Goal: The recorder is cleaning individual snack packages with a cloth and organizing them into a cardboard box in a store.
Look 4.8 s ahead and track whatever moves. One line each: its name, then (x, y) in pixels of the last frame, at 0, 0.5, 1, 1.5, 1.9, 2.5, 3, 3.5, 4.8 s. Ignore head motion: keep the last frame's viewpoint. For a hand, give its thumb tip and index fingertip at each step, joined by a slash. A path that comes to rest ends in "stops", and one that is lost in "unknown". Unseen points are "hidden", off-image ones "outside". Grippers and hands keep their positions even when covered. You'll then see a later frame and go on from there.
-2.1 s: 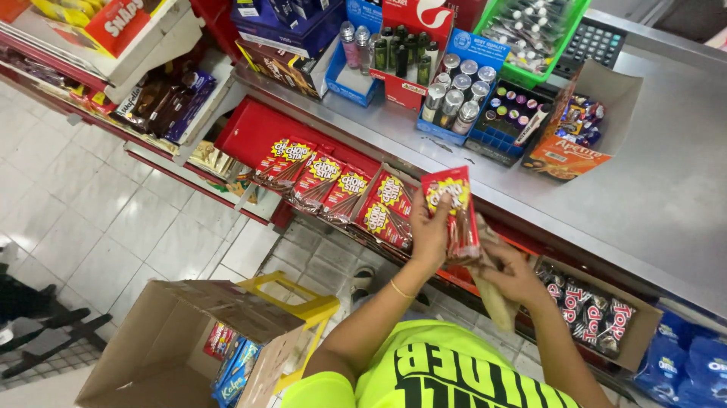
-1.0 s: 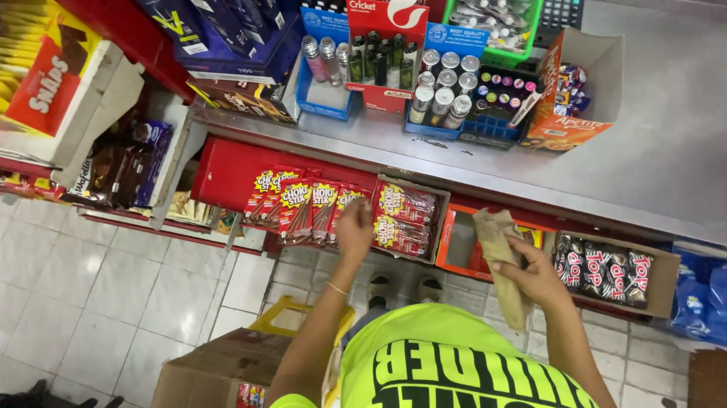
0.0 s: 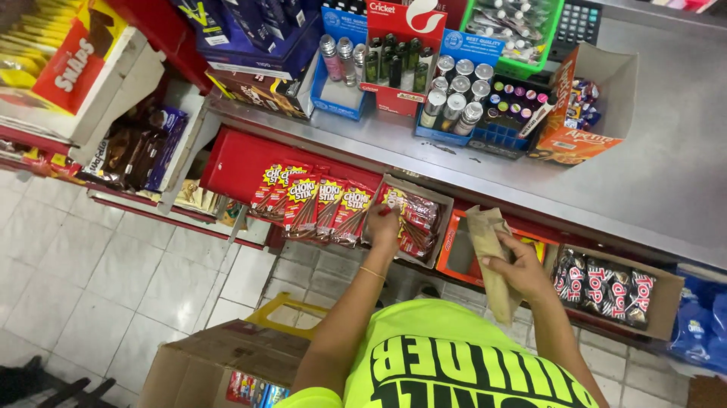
beige cleaning cloth: (492, 261) (480, 253) (417, 234) (430, 244) (431, 254) (476, 248) (494, 262) (451, 248) (425, 221)
red Choki Stix pack: (411, 237) (414, 241) (421, 204) (391, 219) (386, 218) (307, 208) stops
left hand: (399, 210)/(389, 206) (421, 230)/(411, 219) (373, 211)/(395, 202) (378, 220)/(368, 208) (377, 220)/(364, 214) (358, 212)/(348, 206) (395, 199)/(388, 203) (388, 202)/(393, 200) (382, 189)/(393, 186)
right hand: (482, 265)/(486, 239) (473, 257)/(472, 231) (415, 252)/(407, 227) (428, 211)/(413, 203) (422, 214)/(406, 213) (483, 228)/(465, 228) (504, 248)/(486, 239) (451, 241)/(453, 216) (418, 227)/(418, 200)

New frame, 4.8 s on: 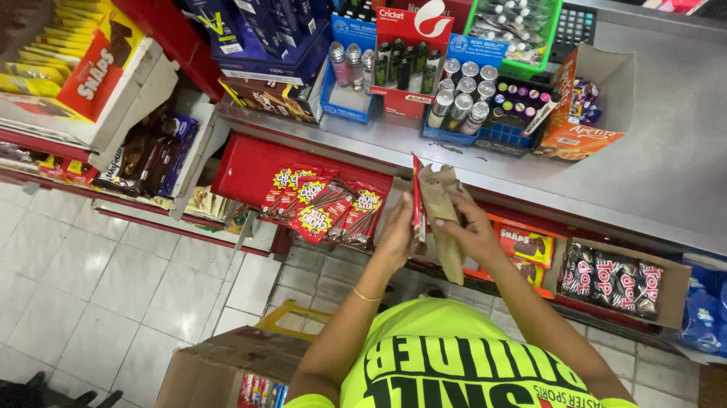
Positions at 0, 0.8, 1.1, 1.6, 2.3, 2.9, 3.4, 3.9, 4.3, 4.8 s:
beige cleaning cloth: (443, 220) (419, 208) (419, 240) (451, 239) (440, 211) (449, 246) (468, 244) (486, 245) (494, 249) (510, 250)
Choki Stix cardboard display box: (404, 215) (404, 215) (404, 215) (404, 215) (404, 215) (404, 215) (404, 215) (404, 215) (420, 213) (426, 211)
red Choki Stix pack: (418, 204) (386, 215) (373, 206) (387, 210) (406, 224) (300, 192) (319, 186) stops
left hand: (403, 188)/(410, 187) (361, 203)/(388, 202) (347, 192)/(384, 178) (379, 202)/(387, 190) (383, 204)/(380, 196) (282, 194)/(268, 195) (312, 208)/(284, 198) (404, 260)/(408, 250) stops
right hand: (436, 226)/(436, 199) (431, 232)/(413, 211) (443, 265)/(420, 248) (456, 263)/(441, 237) (444, 236)/(435, 211) (451, 268)/(437, 242) (466, 261)/(458, 235) (482, 259)/(476, 231) (488, 263)/(483, 236) (504, 264)/(498, 239)

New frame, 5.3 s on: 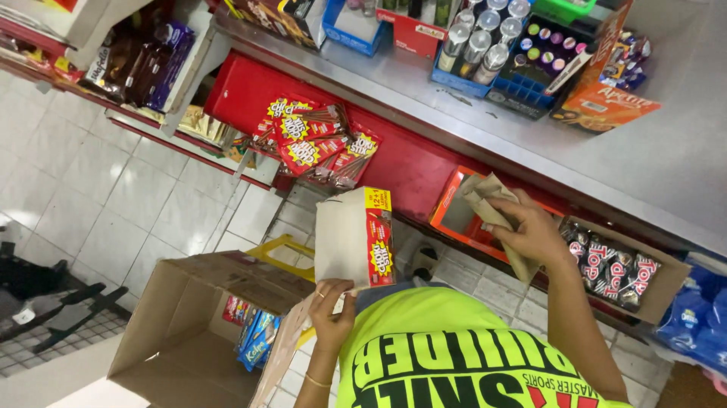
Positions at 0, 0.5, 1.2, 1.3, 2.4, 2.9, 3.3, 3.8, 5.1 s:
beige cleaning cloth: (500, 220) (480, 273) (471, 354) (471, 354) (406, 236) (391, 213) (411, 207) (432, 206) (424, 204)
Choki Stix cardboard display box: (353, 239) (341, 256) (369, 230) (376, 225) (267, 284) (253, 263) (260, 231) (251, 241) (254, 245)
left hand: (352, 292)/(354, 284) (308, 270)/(323, 278) (340, 236)/(353, 236) (340, 237)/(352, 238) (251, 298)/(265, 299) (245, 288)/(258, 286) (253, 260)/(266, 258) (243, 271)/(256, 268) (239, 270)/(255, 268)
right hand: (492, 232)/(487, 203) (468, 285)/(470, 255) (457, 365)/(465, 336) (457, 365)/(465, 335) (391, 227)/(393, 203) (379, 199)/(370, 183) (403, 184)/(406, 190) (422, 191)/(429, 193) (406, 182)/(408, 179)

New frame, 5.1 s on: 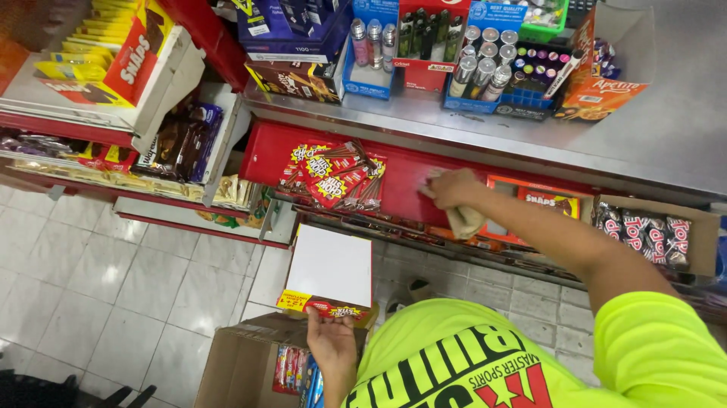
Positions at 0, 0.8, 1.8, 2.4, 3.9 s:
beige cleaning cloth: (459, 215) (460, 216) (447, 200) (419, 194) (423, 201)
Choki Stix cardboard display box: (329, 272) (333, 277) (355, 264) (336, 295) (330, 291)
left hand: (307, 308)/(321, 303) (310, 312)/(326, 312) (329, 296)/(347, 296) (315, 332)/(330, 325) (306, 332)/(322, 322)
right hand: (439, 198)/(438, 196) (448, 202)/(455, 204) (445, 183)/(450, 186) (417, 176)/(426, 181) (415, 202)/(426, 205)

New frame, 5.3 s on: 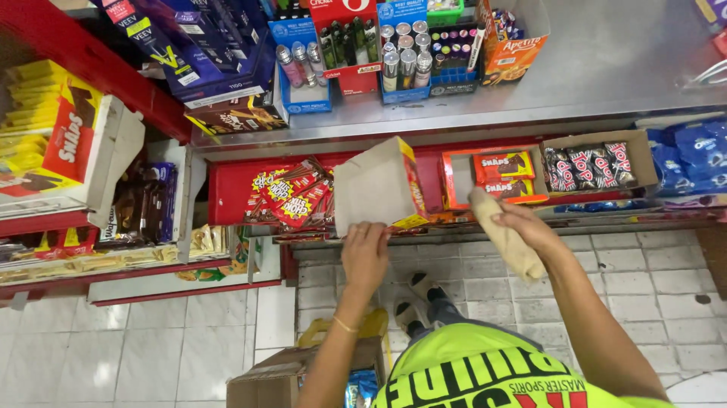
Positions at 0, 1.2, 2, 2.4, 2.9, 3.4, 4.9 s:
beige cleaning cloth: (505, 236) (544, 241) (522, 148) (460, 153) (476, 155) (493, 156) (515, 158)
Choki Stix cardboard display box: (378, 188) (410, 184) (407, 191) stops
red Choki Stix pack: (292, 184) (292, 184) (292, 184) (298, 189) (300, 184) (393, 172) (422, 192)
left hand: (389, 236)/(386, 234) (432, 223)/(422, 211) (342, 216)/(338, 217) (304, 203)/(287, 184) (302, 198)/(291, 186) (390, 179)/(383, 170) (420, 190)/(408, 181)
right hand: (486, 221)/(485, 206) (536, 233)/(526, 211) (545, 129)/(509, 124) (480, 128)/(448, 132) (499, 135)/(467, 132) (514, 138)/(483, 135) (536, 141)/(505, 138)

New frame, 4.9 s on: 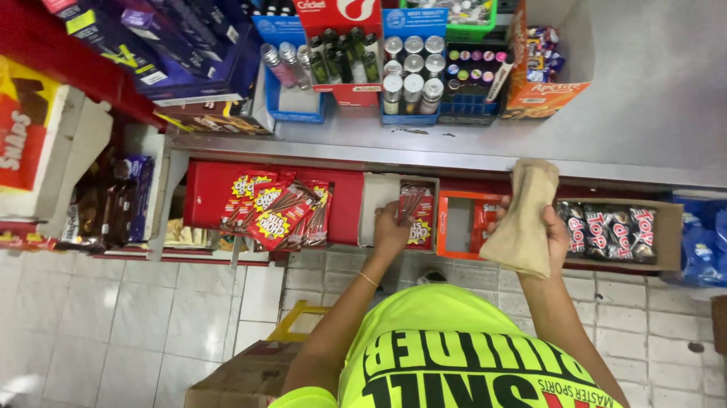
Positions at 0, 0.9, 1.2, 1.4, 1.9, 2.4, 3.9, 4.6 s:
beige cleaning cloth: (524, 220) (464, 215) (484, 225) (498, 228) (501, 227) (502, 229) (455, 230) (389, 222)
red Choki Stix pack: (265, 205) (265, 205) (265, 205) (265, 205) (265, 205) (265, 205) (258, 220) (355, 221)
red Choki Stix pack: (283, 216) (284, 207) (374, 226) (386, 217) (380, 210) (380, 210) (380, 210) hidden
left hand: (411, 219)/(401, 204) (281, 214)/(268, 206) (357, 224)/(361, 209) (377, 224)/(382, 213) (403, 230)/(400, 210) (400, 216)/(397, 208) (275, 232)/(252, 239) (368, 226)/(365, 213)
right hand: (553, 207)/(517, 191) (488, 204)/(460, 192) (508, 213)/(480, 198) (522, 219)/(495, 201) (521, 216)/(498, 200) (520, 218)/(499, 203) (468, 221)/(447, 205) (380, 234)/(388, 208)

